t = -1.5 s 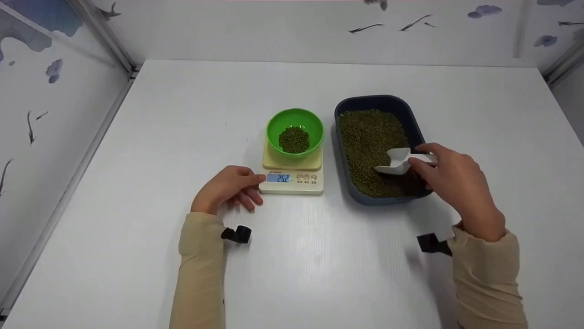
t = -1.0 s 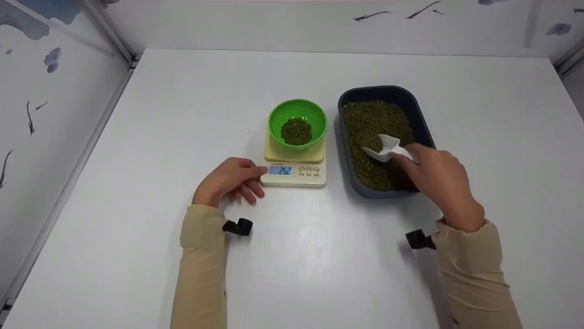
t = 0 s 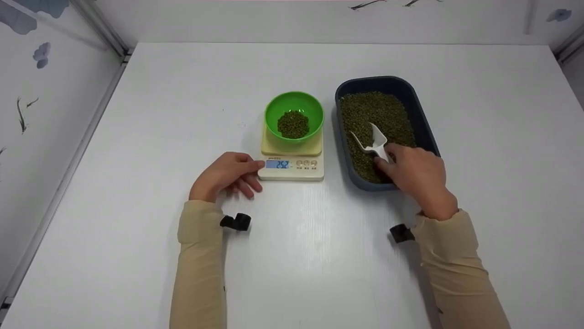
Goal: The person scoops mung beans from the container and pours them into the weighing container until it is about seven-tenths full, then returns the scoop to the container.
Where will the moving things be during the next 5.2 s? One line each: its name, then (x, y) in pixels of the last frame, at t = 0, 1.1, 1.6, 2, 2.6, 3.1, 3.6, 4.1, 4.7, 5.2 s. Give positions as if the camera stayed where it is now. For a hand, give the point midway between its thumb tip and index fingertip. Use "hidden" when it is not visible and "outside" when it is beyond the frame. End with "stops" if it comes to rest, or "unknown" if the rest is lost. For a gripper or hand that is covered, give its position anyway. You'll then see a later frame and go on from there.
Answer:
white plastic scoop: (373, 143) (374, 142) (376, 138) (376, 136) (376, 132) (379, 129) (382, 127) stops

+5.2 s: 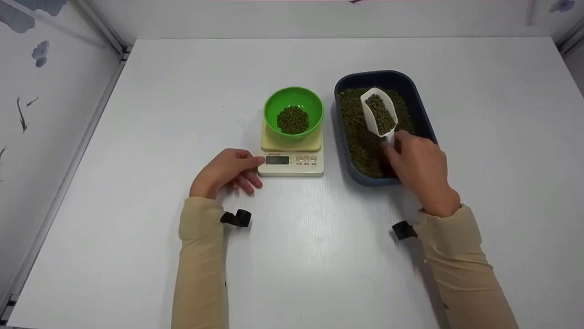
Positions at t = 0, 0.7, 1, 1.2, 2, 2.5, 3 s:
white plastic scoop: (381, 117) (378, 120) (378, 119) (379, 117) (369, 101) (347, 98) (331, 105)
right hand: (393, 151) (397, 151) (403, 149) (404, 148) (401, 130) (383, 124) (368, 124)

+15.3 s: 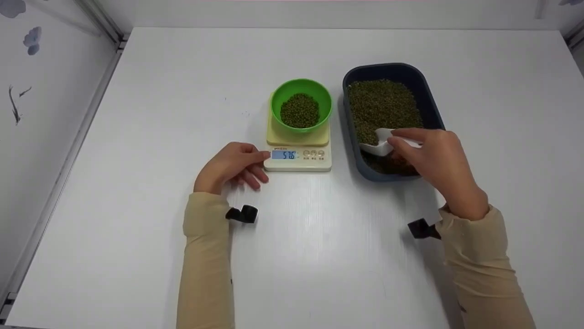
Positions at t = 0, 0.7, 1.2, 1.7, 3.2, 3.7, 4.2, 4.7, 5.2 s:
white plastic scoop: (384, 142) (379, 133) (376, 126) (372, 126) (373, 122) (377, 117) (379, 115) stops
right hand: (393, 140) (394, 141) (390, 143) (384, 152) stops

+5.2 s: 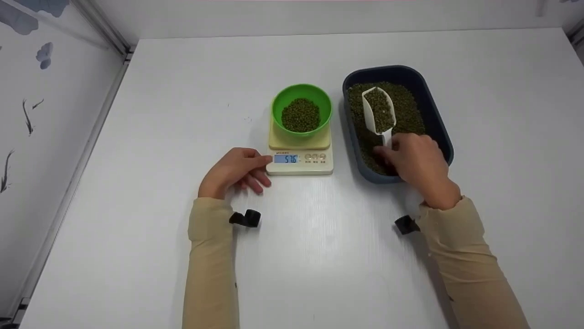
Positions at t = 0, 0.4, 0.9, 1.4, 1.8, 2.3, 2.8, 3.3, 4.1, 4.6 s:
white plastic scoop: (381, 115) (377, 115) (372, 118) (376, 116) (377, 114) (378, 111) (379, 109) (357, 109) (337, 105) (335, 100)
right hand: (386, 157) (388, 154) (393, 151) (398, 149) (402, 148) (406, 147) (405, 144) (384, 142) (374, 134) (374, 124)

